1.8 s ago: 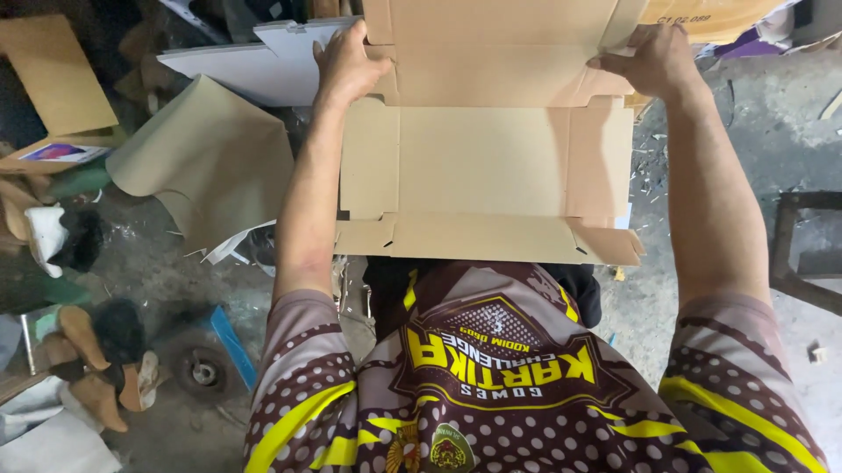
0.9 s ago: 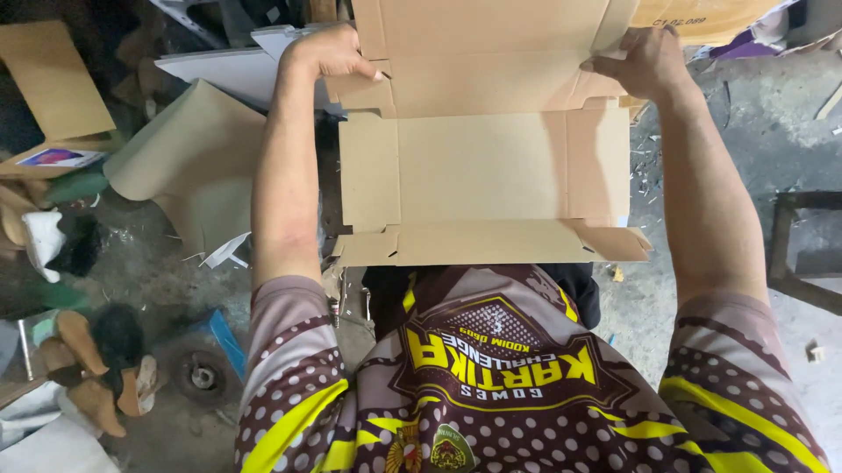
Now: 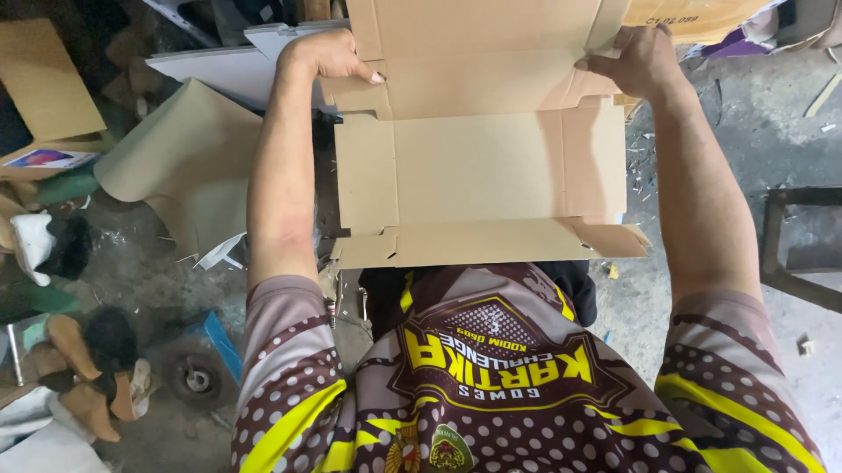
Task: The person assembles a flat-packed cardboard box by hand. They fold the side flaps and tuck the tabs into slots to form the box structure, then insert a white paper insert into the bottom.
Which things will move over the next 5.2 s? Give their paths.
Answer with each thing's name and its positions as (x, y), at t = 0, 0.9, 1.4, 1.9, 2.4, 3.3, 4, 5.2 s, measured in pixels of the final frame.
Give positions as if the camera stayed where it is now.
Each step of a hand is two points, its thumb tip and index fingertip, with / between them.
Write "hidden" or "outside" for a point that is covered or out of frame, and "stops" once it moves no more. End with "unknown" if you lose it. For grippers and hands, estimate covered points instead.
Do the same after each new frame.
left hand: (378, 84)/(365, 80) (382, 82)/(377, 69) (377, 80)/(382, 68) (377, 82)/(375, 76) (377, 77)/(374, 72) (391, 50)/(392, 52) (390, 54)/(392, 46) (332, 87)/(323, 107)
right hand: (576, 61)/(596, 49) (576, 60)/(595, 48) (577, 60)/(595, 48) (576, 61)/(599, 52) (576, 60)/(599, 54) (583, 60)/(608, 58) (584, 58)/(616, 59) (587, 60)/(619, 58)

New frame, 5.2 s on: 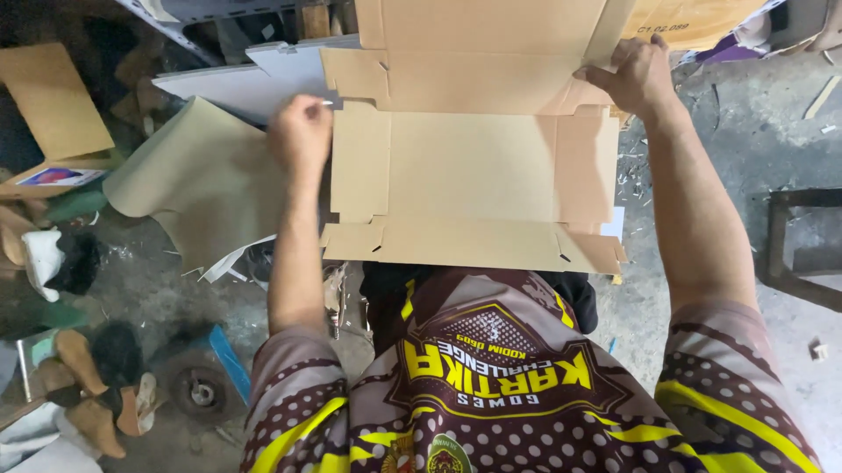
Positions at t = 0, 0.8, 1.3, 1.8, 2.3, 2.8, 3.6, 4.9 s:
brown and white cardboard box blank: (474, 126) (483, 99) (485, 171) (477, 173) (478, 169) (478, 170) (483, 170) (469, 152)
left hand: (325, 105)/(317, 124) (379, 61)/(353, 76) (372, 131)/(385, 116) (400, 141)/(400, 112) (423, 166)/(415, 126) (423, 166)/(416, 127) (368, 195)/(402, 163) (418, 144)/(404, 111)
right hand: (575, 73)/(607, 70) (584, 48)/(633, 66) (595, 108)/(574, 91) (578, 131)/(560, 103) (413, 153)/(422, 112) (534, 130)/(549, 97) (584, 176)/(567, 139) (528, 117)/(522, 91)

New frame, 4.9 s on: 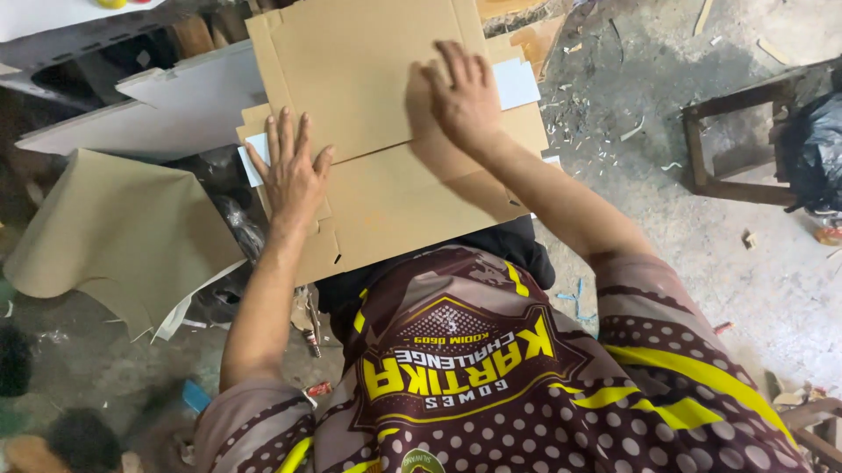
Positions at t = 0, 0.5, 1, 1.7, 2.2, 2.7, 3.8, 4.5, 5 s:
brown and white cardboard box blank: (388, 142) (393, 141) (387, 132) (383, 117) (380, 114) (382, 121) (384, 120) (398, 147) (398, 134)
left hand: (333, 147)/(308, 115) (328, 150)/(303, 118) (330, 145)/(301, 111) (427, 130)/(411, 88) (424, 129)/(409, 87) (427, 129)/(409, 88) outside unknown
right hand: (439, 93)/(425, 68) (339, 152)/(343, 103) (439, 96)/(462, 53) (500, 65)/(507, 43) (469, 89)/(489, 65) (455, 91)/(456, 69) (439, 130)/(447, 125) (468, 137)/(479, 103) (463, 118)/(484, 119)

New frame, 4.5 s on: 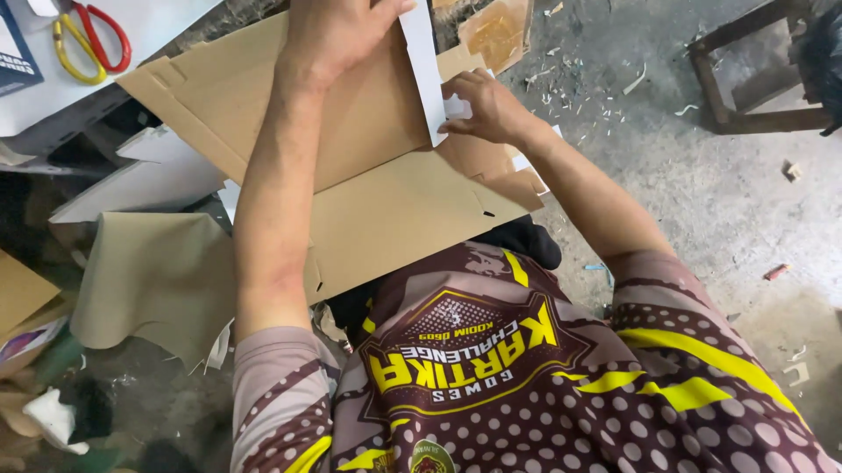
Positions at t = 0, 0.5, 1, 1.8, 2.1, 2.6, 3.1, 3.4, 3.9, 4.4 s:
brown and white cardboard box blank: (375, 158) (365, 149) (359, 155) stops
right hand: (441, 133)/(445, 98) (432, 116)/(453, 113) (424, 24)/(421, 42) outside (445, 10)/outside outside (434, 23)/(427, 5) (437, 20)/(428, 15) (434, 9)/(426, 8) (435, 15)/outside

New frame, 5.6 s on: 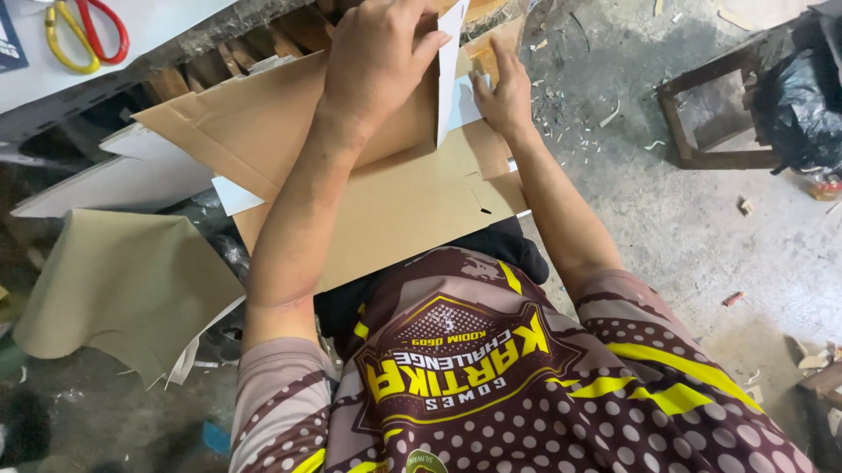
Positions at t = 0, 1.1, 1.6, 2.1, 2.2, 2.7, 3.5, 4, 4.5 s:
brown and white cardboard box blank: (371, 158) (351, 158) (360, 153) (343, 156) (340, 156) (331, 167) stops
left hand: (444, 35)/(427, 27) (239, 154)/(214, 163) (256, 153)/(237, 180) (253, 160)/(239, 175) (248, 159)/(230, 155) (116, 95)/(138, 99) (146, 110)/(162, 96) (143, 99)/(182, 88) (190, 95)/(203, 93)
right hand: (475, 71)/(492, 35) (424, 88)/(425, 68) outside (185, 77)/(216, 67) (184, 77)/(208, 67) (185, 88)/(181, 108) (194, 88)/(173, 98) (187, 100)/(184, 102) (192, 100)/(188, 112)

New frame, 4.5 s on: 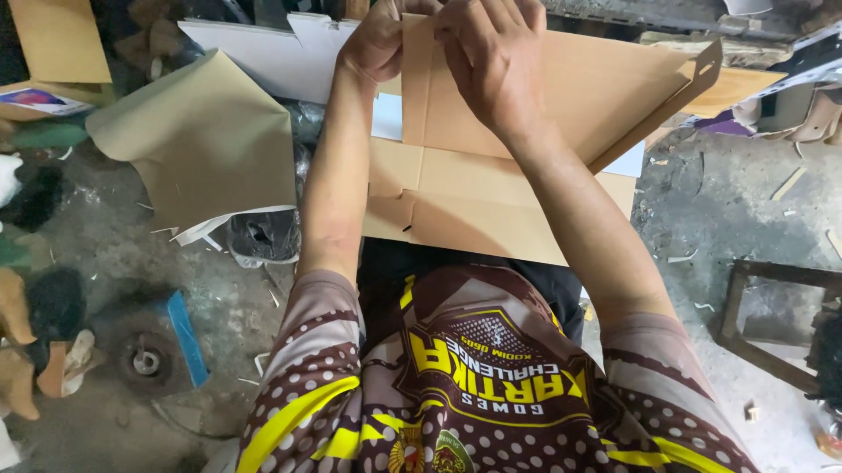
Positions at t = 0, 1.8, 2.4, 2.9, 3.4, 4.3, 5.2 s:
left hand: (435, 23)/(441, 28) (416, 135)/(407, 140) (420, 123)/(425, 110) (444, 112)/(443, 96) (454, 102)/(441, 100) (441, 138)/(419, 140) (426, 133)/(426, 112)
right hand: (457, 28)/(449, 35) (486, 43)/(496, 40) (485, 43)/(493, 50) (489, 47)/(496, 49) (462, 40)/(493, 50) unknown

